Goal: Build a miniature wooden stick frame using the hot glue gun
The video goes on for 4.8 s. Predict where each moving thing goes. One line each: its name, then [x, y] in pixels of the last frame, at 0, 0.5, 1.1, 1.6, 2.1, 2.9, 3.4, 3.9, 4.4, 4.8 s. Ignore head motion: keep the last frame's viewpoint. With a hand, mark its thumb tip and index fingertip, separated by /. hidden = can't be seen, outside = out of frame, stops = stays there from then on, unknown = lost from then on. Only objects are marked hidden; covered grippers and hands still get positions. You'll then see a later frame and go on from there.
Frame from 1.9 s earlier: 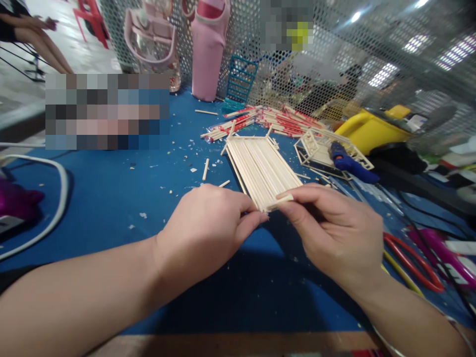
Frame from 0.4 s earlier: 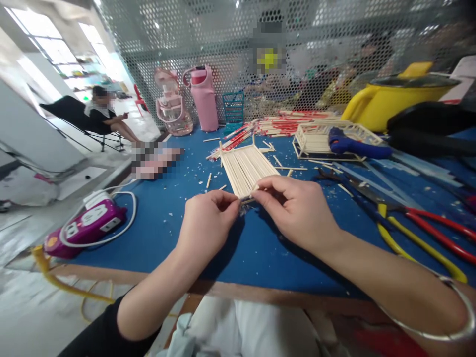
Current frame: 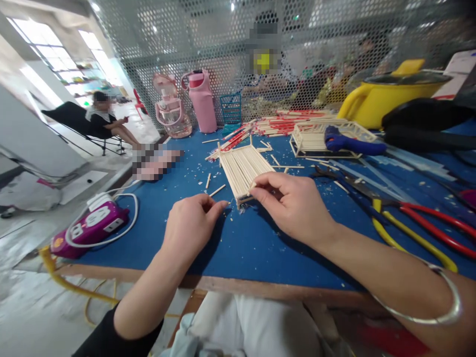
wooden stick platform with corner posts: [246, 171] [245, 176] [255, 179] [257, 178] [257, 179] [254, 176] stops
short wooden stick: [249, 191] [260, 176] [276, 186] [266, 198] [263, 199] [278, 187] [264, 198] [261, 198] [261, 204] [208, 169]
left hand: [225, 200]/[219, 207] [254, 216]/[257, 214] [267, 213]/[249, 229] [262, 210]/[248, 229] [261, 208]/[249, 229] [255, 210]/[259, 203] [258, 208]/[257, 207] [260, 209]/[259, 198] [256, 208]/[268, 210] [234, 175]/[236, 184]
right hand: [253, 190]/[251, 190] [262, 179]/[257, 169] [273, 183]/[269, 184] [269, 195]/[263, 197] [265, 198]/[260, 199] [278, 187]/[274, 185] [264, 197]/[262, 199] [262, 199]/[258, 200] [259, 207]/[260, 213] [348, 143]/[342, 135]

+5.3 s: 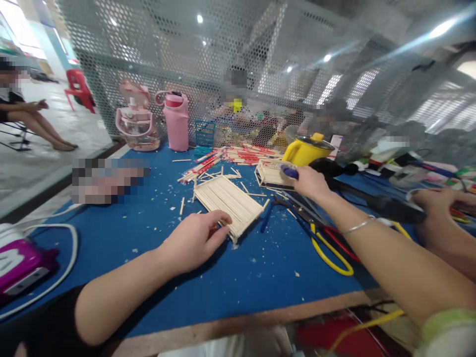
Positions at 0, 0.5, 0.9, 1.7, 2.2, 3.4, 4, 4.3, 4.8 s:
blue hot glue gun: [290, 173] [291, 194] [294, 232] [290, 231] [312, 219] [240, 231] [247, 218] [245, 214] [245, 213]
translucent glue stick: hidden hidden hidden hidden hidden hidden [299, 232] [310, 234] [309, 233]
left hand: [226, 228]/[231, 227] [221, 228]/[230, 224] [221, 229]/[230, 224] [220, 228]/[231, 223] [246, 236]/[246, 251] [264, 245]/[249, 257] [270, 245]/[263, 252] [272, 251]/[258, 261] [271, 250]/[257, 255]

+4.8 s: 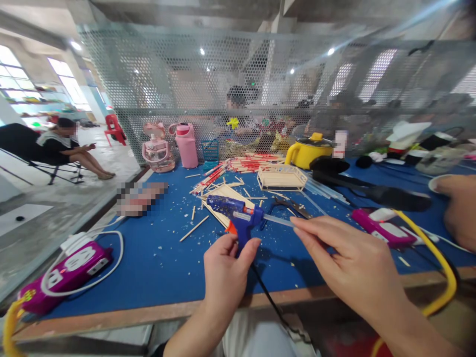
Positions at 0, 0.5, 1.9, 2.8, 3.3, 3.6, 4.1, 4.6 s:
blue hot glue gun: [238, 212] [250, 216] [250, 211] [266, 193] [269, 196] [272, 199] [269, 201] [266, 199]
translucent glue stick: [282, 221] [285, 231] [308, 235] hidden hidden hidden hidden hidden
left hand: [257, 238]/[251, 245] [260, 242]/[250, 256] [263, 227]/[251, 250] [236, 241]/[223, 243] [230, 227]/[229, 227] stops
right hand: [301, 231]/[292, 223] [294, 237]/[285, 235] unknown

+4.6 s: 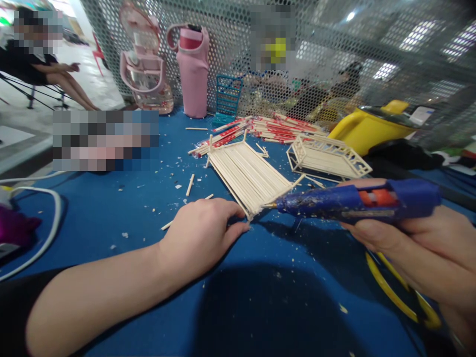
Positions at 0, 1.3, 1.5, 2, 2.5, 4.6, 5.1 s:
blue hot glue gun: [361, 202] [365, 213] [359, 214] [352, 210] [343, 204] hidden hidden
left hand: [246, 223]/[242, 223] [245, 223]/[241, 223] [242, 214]/[241, 205] [238, 208]/[244, 195] [238, 209]/[244, 197] [261, 202]/[251, 217] [258, 202]/[253, 213]
right hand: [353, 222]/[321, 209] [351, 230]/[339, 193] [343, 230]/[334, 186] [343, 226]/[330, 188] [333, 220]/[322, 187] unknown

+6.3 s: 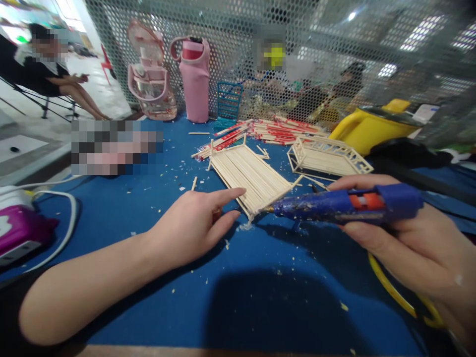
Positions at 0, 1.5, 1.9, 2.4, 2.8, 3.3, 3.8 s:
blue hot glue gun: [350, 206] [352, 186] [355, 177] [333, 170] [339, 168] [347, 163] [344, 164]
right hand: [344, 221]/[331, 193] [366, 192]/[348, 210] [371, 172]/[347, 213] [385, 229]/[339, 172] [364, 222]/[338, 164] [372, 230]/[349, 165] [364, 225]/[347, 159]

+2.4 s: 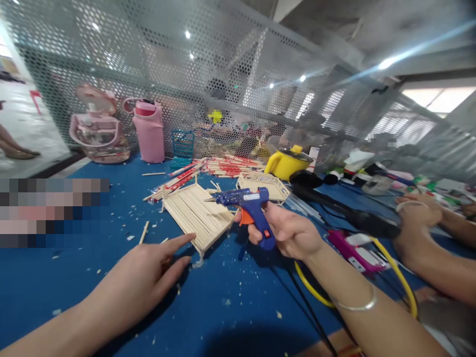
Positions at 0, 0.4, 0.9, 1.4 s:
right hand: [279, 243]/[253, 206] [268, 240]/[252, 201] [274, 245]/[257, 201] [270, 242]/[256, 197]

